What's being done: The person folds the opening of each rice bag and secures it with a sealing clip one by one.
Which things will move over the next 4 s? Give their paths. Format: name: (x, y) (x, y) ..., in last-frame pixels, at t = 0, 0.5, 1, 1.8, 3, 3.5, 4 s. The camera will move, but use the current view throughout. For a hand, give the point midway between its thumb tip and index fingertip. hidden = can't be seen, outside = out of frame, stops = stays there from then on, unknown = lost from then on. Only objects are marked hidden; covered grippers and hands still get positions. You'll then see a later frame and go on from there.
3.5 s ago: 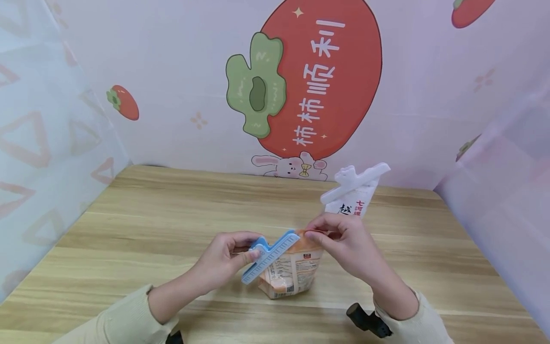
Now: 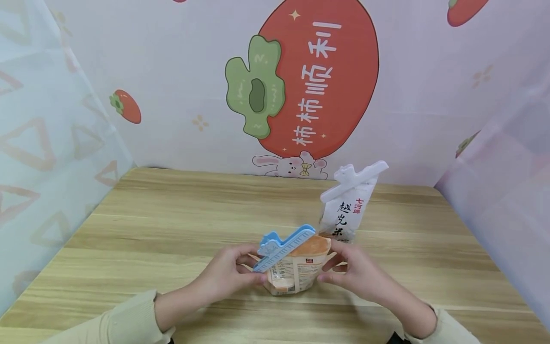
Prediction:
orange and white rice bag: (295, 268) (293, 265) (287, 258) (281, 242) (277, 216) (277, 211) hidden
blue sealing clip: (283, 247) (281, 242) (275, 235) (268, 217) (265, 194) (266, 188) hidden
left hand: (268, 269) (266, 269) (261, 261) (255, 246) (252, 218) (254, 211) unknown
right hand: (315, 266) (309, 266) (303, 260) (296, 248) (289, 225) (289, 220) unknown

